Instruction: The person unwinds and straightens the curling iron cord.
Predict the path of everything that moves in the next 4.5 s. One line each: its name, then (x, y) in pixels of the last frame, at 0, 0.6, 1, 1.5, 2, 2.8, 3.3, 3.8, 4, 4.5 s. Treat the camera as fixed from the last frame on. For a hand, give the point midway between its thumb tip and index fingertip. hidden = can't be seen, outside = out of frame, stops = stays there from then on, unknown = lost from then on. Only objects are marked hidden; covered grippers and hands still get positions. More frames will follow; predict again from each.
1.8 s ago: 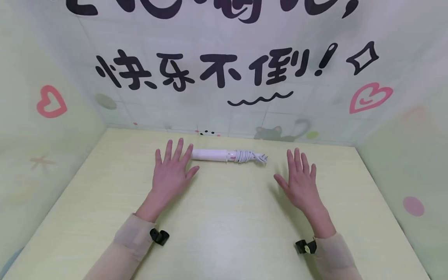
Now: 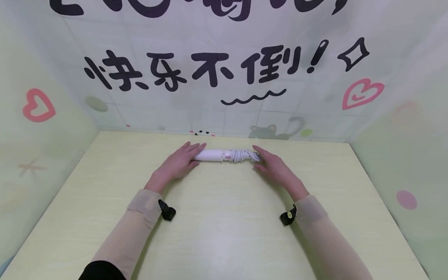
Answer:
white curling iron with cord: (222, 156) (222, 160) (221, 165) stops
left hand: (196, 153) (199, 157) (196, 163) (194, 168) stops
right hand: (248, 156) (247, 164) (247, 169) (252, 171) (258, 168) (259, 168) (261, 168) stops

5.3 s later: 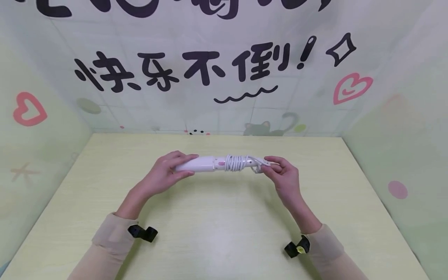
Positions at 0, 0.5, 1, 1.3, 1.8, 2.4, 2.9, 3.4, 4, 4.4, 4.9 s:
white curling iron with cord: (216, 163) (215, 162) (215, 163) (213, 162) (212, 162) (209, 163) (203, 165) (201, 163) (206, 166) stops
left hand: (189, 166) (188, 164) (189, 165) (187, 164) (185, 165) (182, 165) (175, 168) (174, 166) (179, 168) stops
right hand: (257, 164) (255, 165) (264, 162) (262, 175) (255, 183) (262, 176) (281, 171) (277, 174) (260, 175) (256, 176) (263, 175)

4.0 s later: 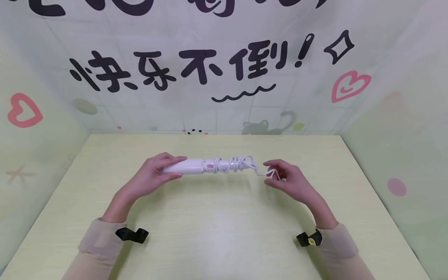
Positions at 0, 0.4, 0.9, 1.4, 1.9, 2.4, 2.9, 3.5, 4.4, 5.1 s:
white curling iron with cord: (204, 166) (203, 165) (202, 167) (193, 164) (196, 164) (196, 164) (197, 165) (196, 166) (188, 165) (189, 165)
left hand: (176, 168) (175, 168) (174, 169) (165, 167) (167, 167) (167, 168) (168, 168) (167, 169) (160, 169) (160, 169)
right hand: (258, 174) (255, 175) (261, 174) (280, 163) (277, 167) (272, 172) (255, 166) (241, 170) (269, 163) (274, 162)

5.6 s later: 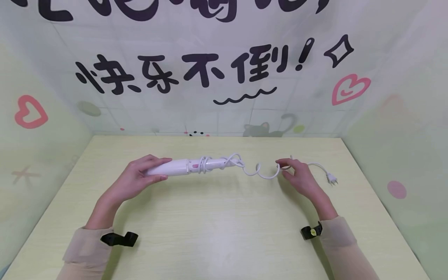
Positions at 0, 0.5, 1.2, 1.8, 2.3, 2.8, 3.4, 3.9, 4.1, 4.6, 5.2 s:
right hand: (273, 167) (272, 157) (248, 166) (246, 181) (256, 179) (261, 173) (258, 172) (255, 169) (250, 166) (238, 164) (240, 165)

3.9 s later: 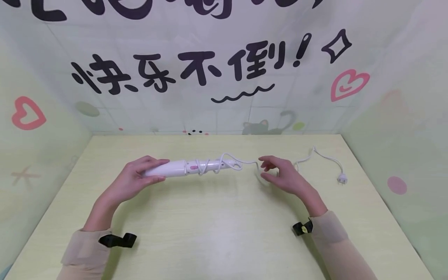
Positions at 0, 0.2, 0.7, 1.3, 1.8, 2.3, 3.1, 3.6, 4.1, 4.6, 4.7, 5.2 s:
white curling iron with cord: (188, 167) (189, 167) (189, 168) (187, 167) (185, 168) (187, 166) (171, 162) (171, 162) (174, 166) stops
left hand: (160, 170) (161, 171) (161, 172) (159, 170) (158, 171) (158, 169) (141, 167) (142, 167) (145, 169) stops
right hand: (254, 167) (249, 164) (236, 163) (238, 163) (250, 162) (257, 160) (266, 155) (268, 156) (259, 156) (228, 158) (226, 162) (228, 169)

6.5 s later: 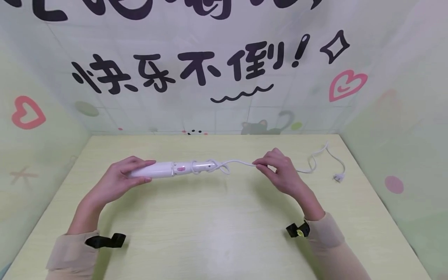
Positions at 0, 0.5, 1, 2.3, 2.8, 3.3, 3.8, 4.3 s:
white curling iron with cord: (176, 168) (163, 163) (164, 167) (166, 170) (167, 174) (169, 177) (170, 177) (161, 176)
left hand: (146, 171) (135, 169) (134, 170) (136, 174) (137, 176) (139, 178) (139, 178) (130, 178)
right hand: (249, 166) (266, 164) (272, 160) (240, 148) (217, 155) (215, 164) (222, 171) (226, 172)

